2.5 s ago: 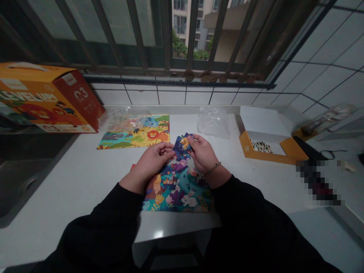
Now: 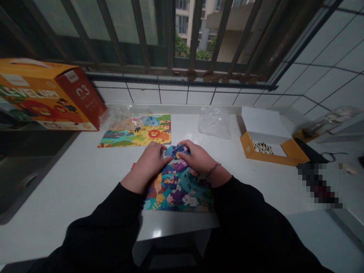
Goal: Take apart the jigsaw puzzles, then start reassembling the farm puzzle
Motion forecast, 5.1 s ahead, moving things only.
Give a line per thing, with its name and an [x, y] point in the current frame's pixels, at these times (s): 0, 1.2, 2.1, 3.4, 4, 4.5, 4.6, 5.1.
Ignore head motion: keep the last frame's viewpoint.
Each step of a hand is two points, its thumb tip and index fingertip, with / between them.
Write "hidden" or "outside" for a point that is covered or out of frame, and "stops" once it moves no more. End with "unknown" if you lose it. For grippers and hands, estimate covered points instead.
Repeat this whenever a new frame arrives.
stack of puzzle pieces: [180, 152] [189, 143] [185, 156] [178, 156] [177, 151] [174, 154] [175, 154] [189, 143]
left hand: [171, 158]/[166, 151] [182, 165]/[176, 156] [166, 151]/[170, 144] [165, 170]/[165, 160] [169, 146]/[172, 144] [166, 141]/[176, 139] [170, 143]/[173, 138] [169, 188]/[171, 177]
right hand: [178, 155]/[177, 147] [188, 144]/[189, 140] [182, 162]/[182, 152] [173, 164]/[173, 152] [172, 157]/[175, 146] [170, 162]/[166, 147] [172, 161]/[167, 146] [184, 146]/[187, 134]

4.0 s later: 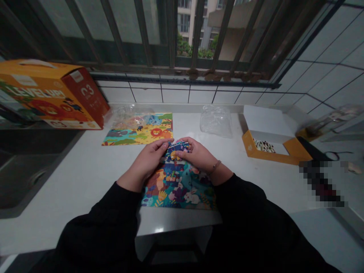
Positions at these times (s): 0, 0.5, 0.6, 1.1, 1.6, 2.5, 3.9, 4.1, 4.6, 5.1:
blue forest animal jigsaw puzzle: [175, 187] [175, 187] [175, 187] [175, 187] [175, 187] [175, 187] [175, 187] [176, 179] [153, 172] [144, 174]
stack of puzzle pieces: [179, 149] [176, 152] [177, 152] [191, 141] [180, 154] [196, 136] [187, 143] [192, 139] [196, 137] [176, 158]
left hand: [171, 144]/[174, 142] [169, 139]/[178, 138] [172, 141]/[175, 137] [171, 185]/[173, 175] [170, 158]/[170, 150] [196, 174]/[196, 167] unknown
right hand: [174, 154]/[177, 144] [172, 160]/[168, 145] [174, 159]/[169, 144] [186, 144]/[188, 133] [176, 160]/[175, 148] [195, 131]/[197, 131] [182, 149]/[182, 140] [185, 143]/[189, 134] [190, 137]/[194, 132] [171, 161]/[169, 154]

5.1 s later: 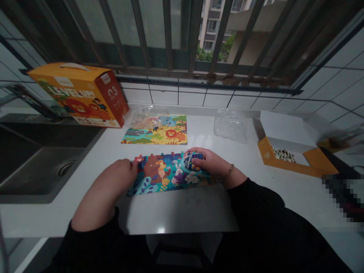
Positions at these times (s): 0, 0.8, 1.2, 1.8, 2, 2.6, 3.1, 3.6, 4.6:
blue forest animal jigsaw puzzle: [168, 173] [173, 169] [172, 168] [172, 161] [173, 161] [177, 165] [175, 167] [176, 167] [190, 176]
stack of puzzle pieces: [193, 159] [197, 159] [197, 159] [204, 150] [204, 149] [212, 143] [215, 141] [211, 144] [189, 159]
left hand: [138, 163]/[133, 175] [160, 158]/[154, 157] [158, 155]/[153, 154] [157, 151]/[153, 144] [155, 151]/[151, 142] [162, 157]/[158, 155] [160, 156]/[156, 155] [164, 156]/[159, 157] [177, 152]/[173, 152]
right hand: [189, 162]/[185, 155] [193, 159]/[189, 155] [194, 159]/[189, 154] [209, 142]/[198, 142] [209, 142]/[199, 141] [219, 134]/[209, 134] [223, 131]/[211, 133] [217, 135]/[207, 136] [186, 152]/[178, 155]

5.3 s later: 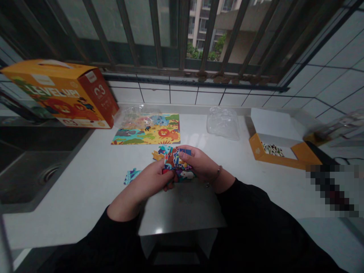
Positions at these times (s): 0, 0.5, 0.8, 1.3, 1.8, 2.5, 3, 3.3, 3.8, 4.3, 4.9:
stack of puzzle pieces: [179, 159] [177, 159] [183, 154] [193, 147] [191, 149] [184, 155] [182, 156] [182, 155] [180, 157] [180, 155] [187, 151]
left hand: [177, 174]/[176, 178] [174, 167]/[176, 151] [169, 161]/[168, 144] [160, 155]/[159, 157] [161, 154]/[153, 157] [173, 160]/[167, 161] [172, 161]/[165, 161] [172, 160]/[165, 163] [174, 162]/[171, 165] [172, 157]/[171, 152] [173, 160]/[170, 157]
right hand: [177, 154]/[175, 151] [171, 164]/[173, 152] [178, 155]/[182, 145] [189, 141]/[191, 139] [189, 142]/[190, 141] [184, 148]/[181, 148] [182, 149]/[182, 147] [180, 156]/[183, 147] [175, 161]/[180, 149] [172, 170]/[177, 148] [177, 160]/[182, 145]

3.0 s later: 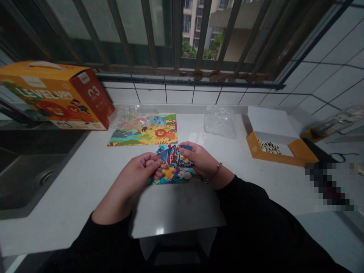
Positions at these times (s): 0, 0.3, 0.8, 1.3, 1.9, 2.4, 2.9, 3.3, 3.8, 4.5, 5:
stack of puzzle pieces: [178, 156] [178, 155] [177, 157] [176, 156] [184, 151] [184, 152] [179, 159] [180, 158] [182, 155] [181, 157] [181, 158]
left hand: [168, 162]/[162, 162] [168, 161]/[162, 163] [170, 162]/[168, 166] [168, 158]/[168, 152] [170, 161]/[167, 158] [170, 173]/[163, 165] [162, 164]/[166, 166] [166, 164]/[166, 152] [166, 168]/[162, 159] [157, 159]/[154, 152] [159, 153]/[157, 152]
right hand: [178, 150]/[178, 147] [176, 156]/[179, 148] [171, 162]/[177, 150] [168, 170]/[173, 148] [173, 160]/[178, 145] [175, 161]/[178, 146] [174, 169]/[171, 153] [173, 163]/[172, 150] [173, 166]/[175, 148] [174, 170]/[174, 148] [175, 170]/[177, 149]

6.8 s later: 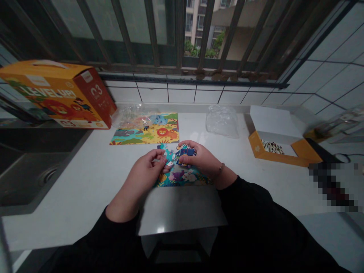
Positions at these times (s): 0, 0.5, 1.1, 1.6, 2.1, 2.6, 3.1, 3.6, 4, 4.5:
stack of puzzle pieces: [185, 154] [181, 153] [188, 147] [184, 152] [184, 153] [180, 155] [179, 158] [180, 154] [193, 144] [196, 145]
left hand: [169, 159]/[167, 153] [172, 161]/[172, 151] [169, 159]/[165, 148] [169, 169]/[166, 162] [164, 166]/[164, 154] [163, 155]/[163, 150] [164, 154]/[162, 147] [168, 153]/[169, 152] [186, 189]/[188, 169] [183, 184]/[188, 171]
right hand: [177, 161]/[178, 147] [176, 155]/[176, 145] [179, 149]/[184, 137] [178, 164]/[178, 143] [175, 167]/[180, 147] [172, 170]/[174, 146] [172, 174]/[174, 152] [173, 168]/[178, 144] [188, 154]/[192, 135] [191, 156]/[195, 137]

